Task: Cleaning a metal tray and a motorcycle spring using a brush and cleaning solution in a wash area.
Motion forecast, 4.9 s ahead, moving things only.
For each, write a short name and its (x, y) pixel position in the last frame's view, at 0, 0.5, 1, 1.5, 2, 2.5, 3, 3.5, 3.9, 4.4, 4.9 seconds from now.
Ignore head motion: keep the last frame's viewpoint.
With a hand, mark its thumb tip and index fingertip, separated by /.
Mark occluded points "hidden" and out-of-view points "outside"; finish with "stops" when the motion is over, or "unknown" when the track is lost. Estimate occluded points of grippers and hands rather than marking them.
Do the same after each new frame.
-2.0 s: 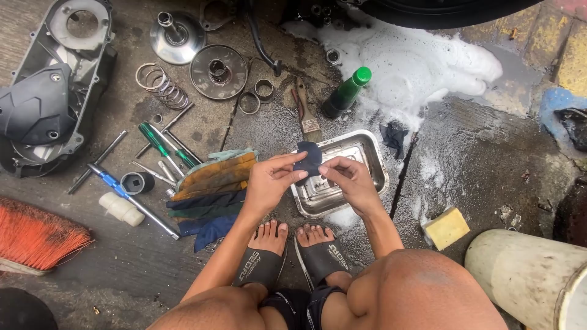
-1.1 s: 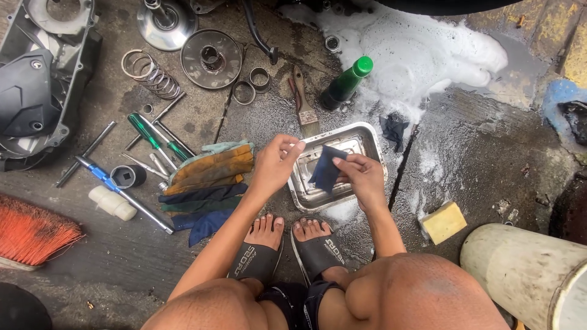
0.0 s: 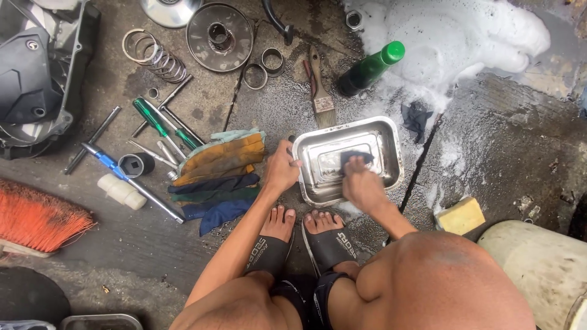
small dark navy cloth: (355, 159) (314, 167) (334, 191) (310, 159) (315, 181) (317, 161) (321, 151) (332, 154) (340, 176) (349, 136) (387, 164)
right hand: (352, 180)/(347, 166) (323, 184)/(312, 174) (348, 196)/(338, 197) (315, 162)/(313, 158) (319, 181)/(315, 176) (317, 164)/(316, 166) (324, 172)/(323, 157) (334, 172)/(330, 163) (335, 190)/(332, 182) (338, 153)/(345, 139) (361, 161)/(378, 167)

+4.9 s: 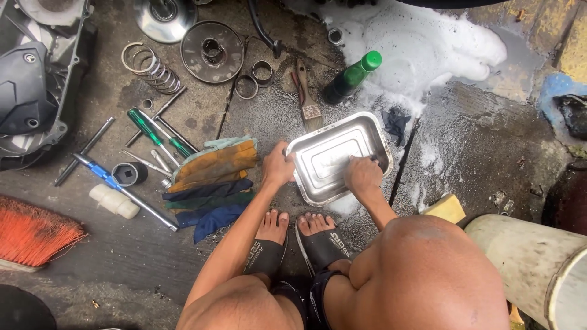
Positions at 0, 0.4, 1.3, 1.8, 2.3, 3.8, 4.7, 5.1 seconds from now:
stainless steel tray: (339, 158) (338, 157) (340, 150) (342, 156) (342, 157) (336, 171) stops
small dark navy cloth: (372, 161) (345, 134) (320, 135) (306, 133) (329, 118) (365, 152) (373, 143) (394, 86)
left hand: (291, 155)/(291, 152) (291, 155)/(292, 152) (293, 150)/(294, 150) (297, 151)/(297, 151) (298, 153)/(298, 151) (296, 148)/(293, 141) (328, 180)/(322, 168) (247, 194)/(247, 184)
right hand: (348, 159)/(364, 165) (341, 141)/(339, 140) (314, 137)/(317, 132) (309, 144)/(298, 138) (336, 131)/(328, 123) (379, 159)/(379, 147) (385, 140)/(376, 141) (264, 165)/(263, 163)

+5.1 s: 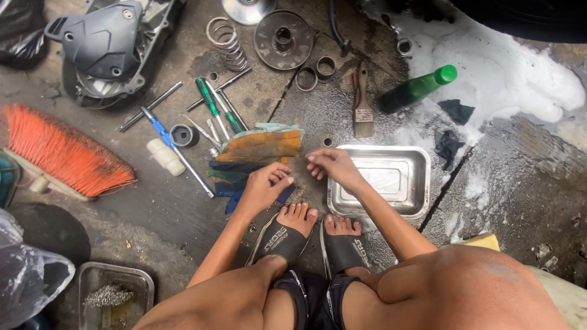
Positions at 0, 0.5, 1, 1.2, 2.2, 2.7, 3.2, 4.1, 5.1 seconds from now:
blue cloth strip: (237, 198) (263, 191) (327, 157) (351, 162) (317, 153) (342, 153) (357, 163) (362, 157) (386, 182)
green plastic bottle: (416, 90) (416, 90) (416, 90) (416, 90) (420, 202) (407, 247) (446, 270) (438, 104) (422, 118)
left hand: (289, 181)/(290, 172) (246, 197)/(243, 193) (291, 145)/(295, 155) (326, 159)/(322, 161) (317, 135)/(323, 142) (348, 142)/(350, 151) (367, 159)/(370, 164) (372, 143)/(374, 145) (393, 218)/(402, 196)
right hand: (310, 157)/(308, 156) (275, 192)/(277, 186) (352, 158)/(351, 164) (383, 158)/(382, 154) (407, 216)/(416, 205) (399, 266)/(404, 256) (374, 327)/outside (412, 115)/(443, 101) (426, 232)/(410, 212)

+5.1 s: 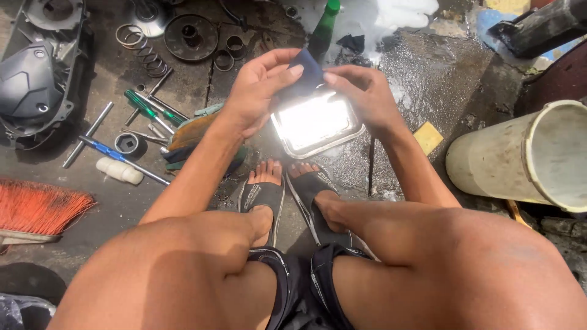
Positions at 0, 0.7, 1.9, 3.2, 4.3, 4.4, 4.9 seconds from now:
stainless steel tray: (316, 122) (320, 138) (323, 132) (317, 131) (312, 142) (312, 139) (312, 135)
blue cloth strip: (304, 74) (353, 109) (280, 93) (356, 81) (320, 69) (324, 70) (357, 130)
left hand: (302, 71)/(306, 57) (277, 130)/(273, 120) (277, 116)/(273, 115) (291, 147)/(278, 161) (295, 76)/(297, 76) (296, 74)/(297, 74) (295, 78)/(297, 75)
right hand: (332, 69)/(320, 70) (360, 119)/(360, 112) (284, 106)/(279, 104) (354, 87)/(350, 84) (322, 73)/(319, 73) (325, 76)/(322, 75) (356, 136)/(353, 136)

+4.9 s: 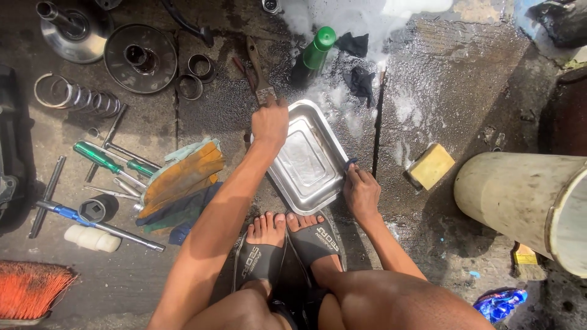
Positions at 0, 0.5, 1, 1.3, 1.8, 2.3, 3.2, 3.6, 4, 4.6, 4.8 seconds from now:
blue cloth strip: (351, 164) (302, 98) (272, 129) (303, 119) (301, 133) (283, 182) (280, 151) (280, 138) (293, 162) (322, 148) (306, 109)
left hand: (278, 114)/(281, 109) (280, 113)/(283, 112) (267, 131)/(272, 122) (264, 126)/(270, 124) (269, 124)/(271, 122) (269, 125)/(272, 123) (268, 125)/(271, 123) (269, 126)/(273, 126) (272, 123)/(275, 121) (271, 115)/(275, 118) (275, 108)/(277, 110)
right hand: (351, 172)/(347, 171) (301, 107)/(298, 100) (278, 147)/(268, 138) (301, 141)/(303, 121) (302, 145)/(297, 136) (301, 191)/(291, 189) (281, 177)/(273, 159) (280, 160)/(273, 143) (297, 186)/(282, 169) (327, 160)/(321, 154) (311, 127)/(302, 123)

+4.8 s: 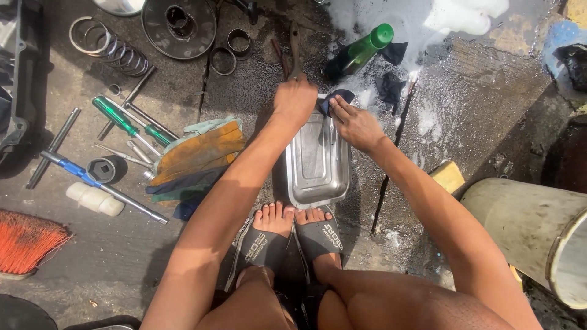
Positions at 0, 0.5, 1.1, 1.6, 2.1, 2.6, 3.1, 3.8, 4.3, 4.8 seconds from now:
stainless steel tray: (316, 152) (317, 146) (323, 140) (320, 140) (321, 139) (317, 139) (326, 135) (323, 143) (322, 143) (320, 149)
blue cloth strip: (338, 99) (338, 156) (365, 158) (360, 165) (356, 177) (297, 194) (361, 174) (302, 178) (425, 155) (462, 127)
left hand: (305, 92)/(306, 95) (302, 87)/(301, 88) (286, 102)/(297, 80) (278, 103)/(291, 91) (288, 98)/(294, 88) (288, 97)/(295, 90) (287, 100)/(295, 92) (296, 100)/(301, 94) (293, 106)/(287, 98) (202, 163)/(192, 153)
right hand: (339, 118)/(330, 112) (352, 185)/(332, 174) (368, 174)/(360, 165) (375, 176)/(363, 174) (357, 191)/(350, 190) (296, 202)/(292, 198) (363, 186)/(358, 182) (300, 185)/(291, 185) (432, 162)/(445, 157) (256, 153)/(259, 138)

